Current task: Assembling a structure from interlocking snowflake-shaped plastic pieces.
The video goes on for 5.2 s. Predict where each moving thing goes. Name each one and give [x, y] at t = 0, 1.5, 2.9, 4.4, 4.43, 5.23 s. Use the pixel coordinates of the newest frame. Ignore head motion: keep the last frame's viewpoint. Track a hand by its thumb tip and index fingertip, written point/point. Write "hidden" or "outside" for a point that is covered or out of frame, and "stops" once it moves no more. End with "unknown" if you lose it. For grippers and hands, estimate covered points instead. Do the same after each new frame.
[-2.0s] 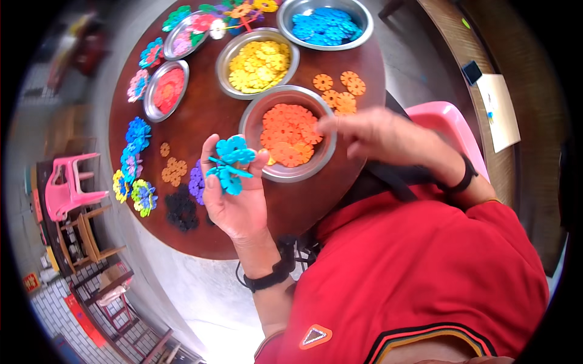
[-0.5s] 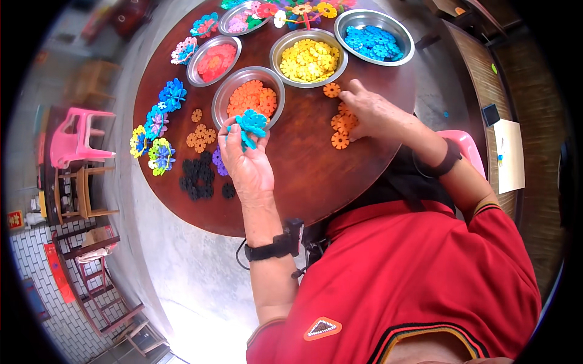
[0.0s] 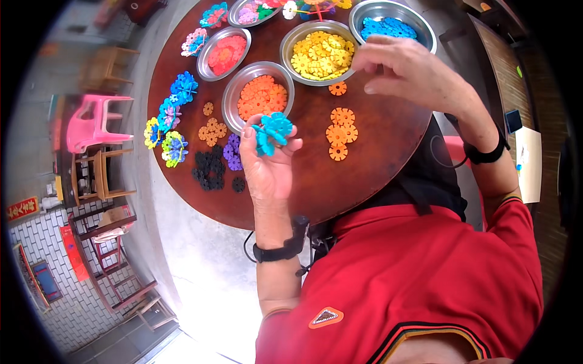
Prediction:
teal snowflake-piece assembly: [271, 133] [315, 146] [313, 145] [301, 155] [301, 155] [265, 136]
orange snowflake piece: hidden [337, 142] [332, 156] [305, 168] [304, 168] [265, 160]
left hand: [248, 126]/[259, 113] [304, 126]/[320, 109] [294, 120]/[312, 114] [278, 131]/[286, 128] [276, 130]/[284, 127] [230, 125]/[249, 110]
right hand: [372, 88]/[362, 65] [350, 140]/[345, 130] [348, 154]/[348, 146] [329, 169]/[328, 164] [328, 166]/[327, 161] [350, 141]/[345, 134]

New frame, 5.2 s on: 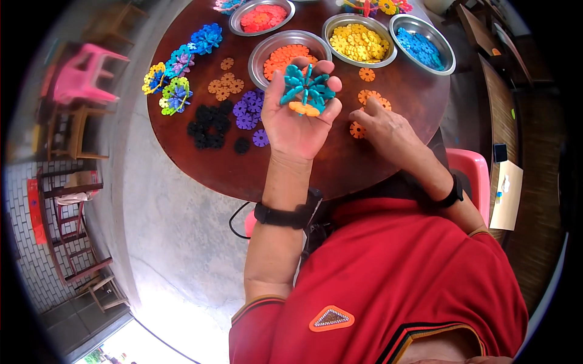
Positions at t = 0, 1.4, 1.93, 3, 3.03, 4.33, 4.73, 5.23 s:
teal snowflake-piece assembly: [306, 88] [316, 95] [311, 102] [311, 107] [310, 107] [318, 94] [318, 96] [323, 97]
orange snowflake piece: [304, 109] [315, 115] [309, 108] [309, 116] [308, 116] [288, 98] [291, 100] [302, 101]
orange snowflake piece: [358, 129] [338, 100] [335, 108] [324, 120] [323, 120] [303, 119] [307, 120] [316, 121]
orange snowflake piece: hidden hidden hidden hidden hidden [374, 111] [360, 99] [335, 97]
left hand: [270, 69]/[299, 57] [288, 73]/[312, 73] [278, 79]/[303, 81] [278, 90]/[307, 93] [278, 90]/[306, 93] [267, 73]/[308, 58] [274, 74]/[308, 60] [290, 74]/[316, 61]
right hand: [369, 126]/[365, 119] [348, 103]/[347, 94] [343, 107]/[344, 98] [339, 118]/[343, 115] [338, 118]/[342, 115] [380, 110]/[374, 99] [369, 99]/[373, 90] [346, 95]/[347, 86]

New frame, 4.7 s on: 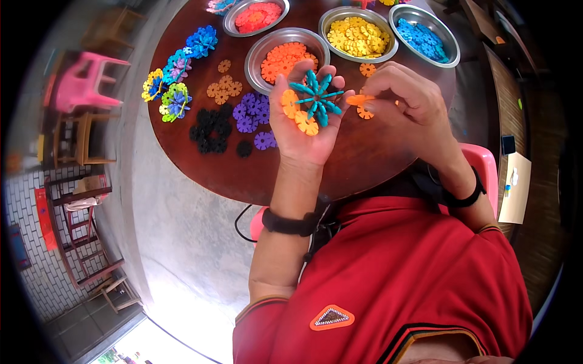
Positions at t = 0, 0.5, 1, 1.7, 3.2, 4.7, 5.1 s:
teal snowflake-piece assembly: [317, 97] [322, 99] [318, 98] [319, 105] [307, 89] [322, 98] [318, 100]
orange snowflake piece: [290, 103] [301, 104] [296, 96] [295, 94] [308, 68] [306, 72] [297, 77]
orange snowflake piece: [307, 123] [316, 123] [312, 113] [313, 105] [320, 79] [299, 92] [293, 94]
orange snowflake piece: [360, 100] [333, 99] [336, 105] [336, 110] [338, 106] [306, 117] [304, 114]
orange snowflake piece: hidden hidden hidden hidden hidden [333, 93] [328, 106]
left hand: [271, 77]/[305, 60] [287, 76]/[313, 61] [282, 76]/[307, 67] [277, 79]/[306, 83] [312, 75]/[301, 56] [285, 77]/[303, 56] [276, 80]/[298, 63]
right hand: [369, 100]/[373, 90] [346, 96]/[346, 87] [348, 102]/[348, 94] [350, 108]/[353, 102] [347, 114]/[349, 100] [345, 93]/[344, 85] [342, 105]/[337, 97]

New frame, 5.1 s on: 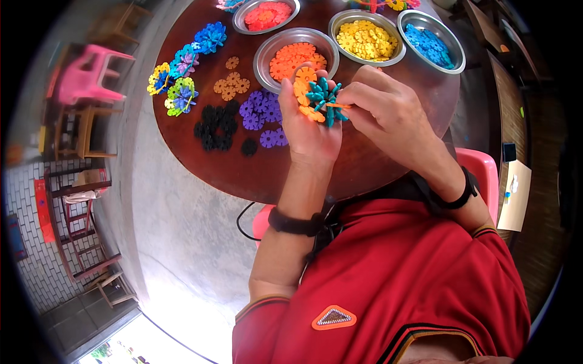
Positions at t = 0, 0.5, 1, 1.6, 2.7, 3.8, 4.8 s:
orange snowflake piece: [306, 76] [307, 83] [307, 86] [307, 88] [308, 78] [338, 71] [331, 72]
orange snowflake piece: [302, 93] [308, 98] [310, 101] [309, 103] [320, 96] [314, 74] [313, 75]
orange snowflake piece: [312, 114] [318, 107] [320, 109] [320, 113] [332, 103] [298, 91] hidden
orange snowflake piece: [337, 106] [341, 110] [336, 115] [336, 120] [347, 110] [302, 115] [313, 115]
orange snowflake piece: hidden hidden hidden hidden hidden [375, 96] [338, 102]
left hand: [284, 79]/[308, 62] [277, 79]/[307, 75] [278, 79]/[308, 80] [287, 85]/[310, 82] [292, 77]/[310, 72] [268, 74]/[317, 54] [287, 74]/[306, 61]
right hand: [350, 105]/[346, 97] [354, 108]/[350, 101] [349, 117]/[352, 110] [351, 123]/[355, 118] [350, 113]/[362, 109] [381, 108]/[381, 102] [348, 104]/[349, 96]

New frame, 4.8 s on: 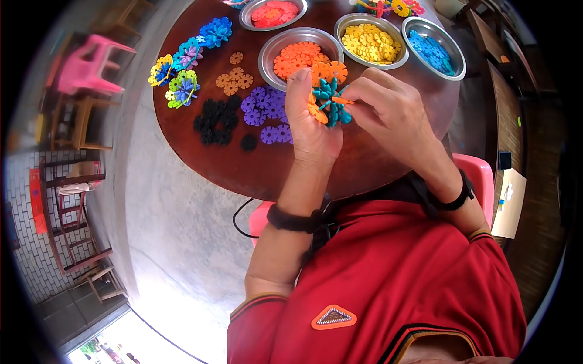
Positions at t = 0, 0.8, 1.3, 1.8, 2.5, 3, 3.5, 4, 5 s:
teal snowflake-piece assembly: [331, 101] [328, 101] [327, 103] [332, 98] [330, 96] [337, 99] [339, 101] [342, 105] [334, 99]
orange snowflake piece: [336, 72] [328, 78] [327, 79] [342, 76] [358, 83] [367, 92] [358, 89] [359, 78] [355, 85]
orange snowflake piece: [319, 74] [312, 78] [313, 79] [327, 73] [341, 68] [351, 73] [350, 74] [346, 75] [336, 76]
orange snowflake piece: hidden hidden hidden hidden [320, 66] [329, 69] [329, 72] [333, 76] [319, 76]
orange snowflake piece: [317, 113] [315, 108] [319, 111] [328, 99] [303, 78] [311, 81] [317, 87] hidden hidden
orange snowflake piece: [343, 100] [339, 117] [332, 121] [341, 114] [304, 102] [308, 106] [317, 113] [324, 117] [323, 102]
orange snowflake piece: hidden hidden hidden hidden hidden [390, 101] [365, 90] [354, 100] [349, 107]
left hand: [293, 70]/[313, 60] [289, 68]/[308, 66] [296, 72]/[309, 71] [306, 68]/[324, 66] [281, 67]/[323, 54] [284, 71]/[326, 55] [304, 72]/[325, 56] [308, 73]/[331, 58] [295, 67]/[321, 61]
right hand: [352, 103]/[354, 95] [348, 120]/[350, 113] [347, 126]/[347, 119] [350, 114]/[354, 110] [386, 96]/[386, 84] [393, 101]/[397, 93] [369, 93]/[370, 83] [362, 102]/[368, 95] [357, 109]/[361, 101]

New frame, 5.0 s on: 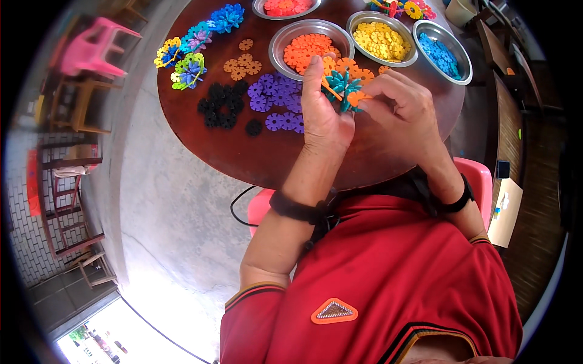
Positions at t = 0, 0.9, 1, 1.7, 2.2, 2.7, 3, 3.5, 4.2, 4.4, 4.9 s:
teal snowflake-piece assembly: [343, 90] [345, 97] [345, 97] [341, 97] [352, 90] [331, 75] [337, 81] [348, 89] [340, 87] stops
orange snowflake piece: [364, 77] [363, 84] [363, 83] [356, 83] [365, 75] [362, 79] [368, 87] [374, 69] [368, 81] stops
orange snowflake piece: [347, 67] [348, 73] [348, 73] [343, 74] [352, 67] [353, 57] [362, 65] [360, 60] [353, 68] [353, 70] [356, 64]
orange snowflake piece: [330, 66] [335, 71] [335, 71] hidden hidden [333, 45] [343, 52] [344, 62] [333, 62] [334, 64] [336, 57]
orange snowflake piece: hidden hidden hidden hidden hidden [311, 50] [321, 54] [332, 77] [318, 66] stops
orange snowflake piece: [332, 92] [334, 102] [334, 102] [333, 106] [317, 88] [299, 69] [308, 75] [331, 97] [316, 82] [321, 77] [320, 85]
orange snowflake piece: [358, 97] [351, 114] [351, 114] [345, 115] [359, 97] [306, 92] [314, 99] [339, 115] [331, 98] [338, 92] [335, 105]
orange snowflake piece: [387, 93] [387, 93] [387, 93] [387, 93] [384, 94] [382, 95] [394, 99] [361, 91] [360, 100] [365, 95] [356, 109]
left hand: [307, 55]/[333, 52] [317, 60]/[333, 58] [317, 61]/[334, 59] [317, 64]/[326, 60] [329, 63]/[335, 56] [271, 56]/[324, 37] [291, 54]/[330, 41] [316, 51]/[345, 45] [312, 61]/[334, 52] [313, 64]/[335, 56] [317, 61]/[340, 50]
right hand: [366, 101]/[370, 93] [369, 119]/[370, 115] [368, 120]/[370, 116] [362, 123]/[358, 114] [371, 97]/[378, 90] [386, 98]/[385, 87] [396, 98]/[402, 92] [372, 93]/[374, 85] [369, 102]/[373, 95] [374, 97]/[375, 89] [368, 111]/[374, 107]

